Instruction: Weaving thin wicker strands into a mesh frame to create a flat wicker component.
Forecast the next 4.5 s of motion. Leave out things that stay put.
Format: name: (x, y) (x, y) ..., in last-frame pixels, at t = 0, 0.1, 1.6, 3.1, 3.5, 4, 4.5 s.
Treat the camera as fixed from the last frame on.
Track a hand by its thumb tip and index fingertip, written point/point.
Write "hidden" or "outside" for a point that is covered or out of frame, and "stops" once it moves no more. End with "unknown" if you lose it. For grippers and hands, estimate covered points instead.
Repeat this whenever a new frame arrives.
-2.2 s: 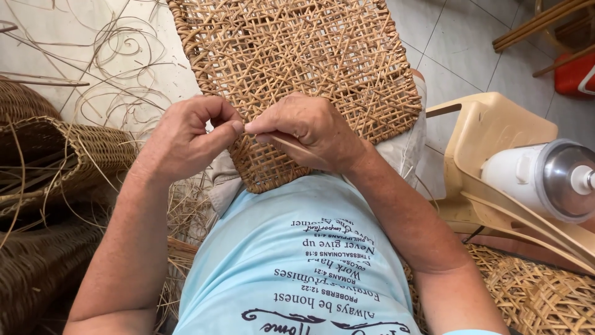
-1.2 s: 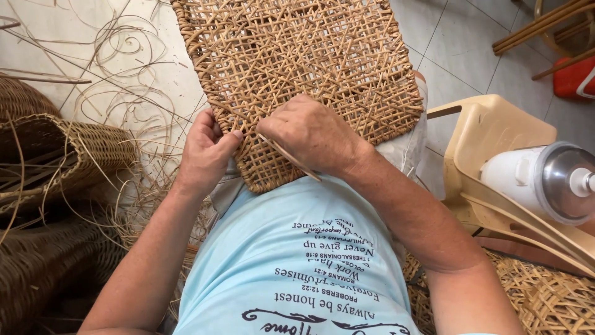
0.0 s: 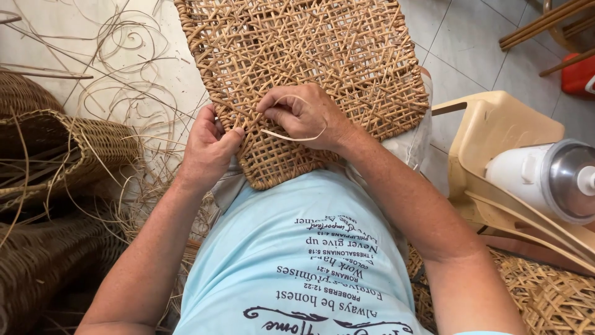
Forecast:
thin wicker strand: (316, 137) (310, 125) (304, 168) (308, 193) (310, 195) (309, 191) (310, 197)
left hand: (246, 133)/(239, 109) (246, 130)/(239, 108) (239, 117)/(245, 107) (242, 147)/(213, 103) stops
right hand: (266, 111)/(259, 115) (269, 108)/(261, 114) (264, 118)/(255, 110) (267, 144)/(256, 136) (270, 148)/(260, 144) (268, 141)/(258, 134) (272, 150)/(261, 145)

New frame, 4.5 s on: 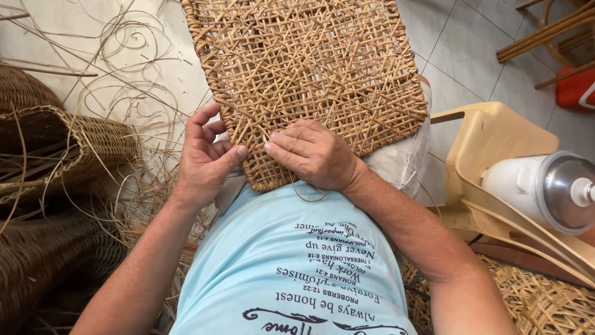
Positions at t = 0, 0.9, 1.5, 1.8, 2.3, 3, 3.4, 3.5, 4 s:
thin wicker strand: (313, 200) (319, 158) (315, 119) (321, 124) (326, 130) (325, 147) (322, 156) (322, 159) (309, 186)
left hand: (246, 149)/(219, 106) (246, 149)/(218, 105) (244, 143)/(223, 103) (249, 142)/(249, 117) (251, 130)/(250, 117) (258, 115)/(257, 116) (247, 115)/(251, 111) (240, 121)/(245, 104) (246, 145)/(219, 104)
right hand: (277, 153)/(266, 148) (276, 121)/(264, 123) (273, 117)/(264, 115) (273, 115)/(265, 116) (286, 103)/(278, 99) (283, 106)/(277, 100) (280, 110)/(274, 105) (280, 111)/(274, 104) (276, 131)/(264, 131)

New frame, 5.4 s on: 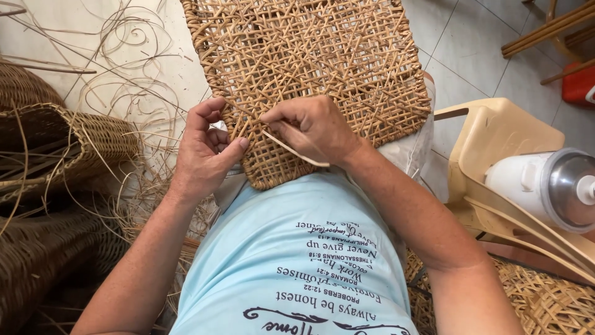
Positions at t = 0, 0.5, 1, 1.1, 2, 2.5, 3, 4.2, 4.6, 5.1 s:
thin wicker strand: (313, 163) (316, 119) (312, 122) (308, 122) (319, 134) (323, 144) (314, 169) (320, 170) (321, 172) (318, 167)
left hand: (244, 143)/(220, 100) (247, 136)/(242, 111) (245, 129)/(246, 119) (243, 130)/(247, 119) (242, 129)/(245, 115) (258, 114)/(266, 107) (253, 106)/(259, 105) (265, 121)/(275, 112) (267, 116)/(279, 108) (263, 113)/(271, 106)
right hand: (269, 118)/(259, 123) (270, 111)/(264, 110) (271, 113)/(266, 112) (270, 111)/(265, 112) (283, 102)/(275, 101) (286, 97)/(279, 91) (279, 106)/(272, 100) (275, 119)/(275, 119) (277, 118)/(278, 121) (271, 118)/(270, 119)

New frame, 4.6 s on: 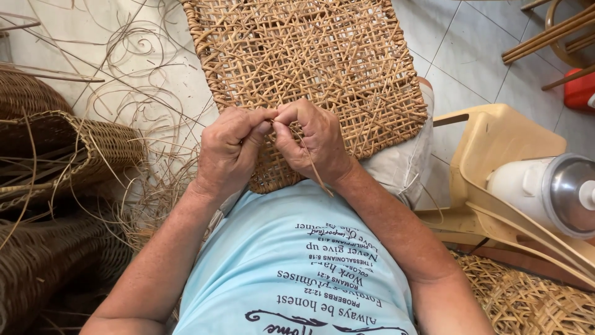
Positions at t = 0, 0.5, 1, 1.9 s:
thin wicker strand: (318, 175) (315, 170) (303, 178) (312, 194)
left hand: (265, 121)/(277, 113) (262, 117)/(269, 111) (249, 113)/(257, 108) (246, 139)/(223, 95)
right hand: (275, 123)/(277, 125) (270, 122)/(269, 123) (274, 134)/(265, 124) (277, 143)/(275, 125)

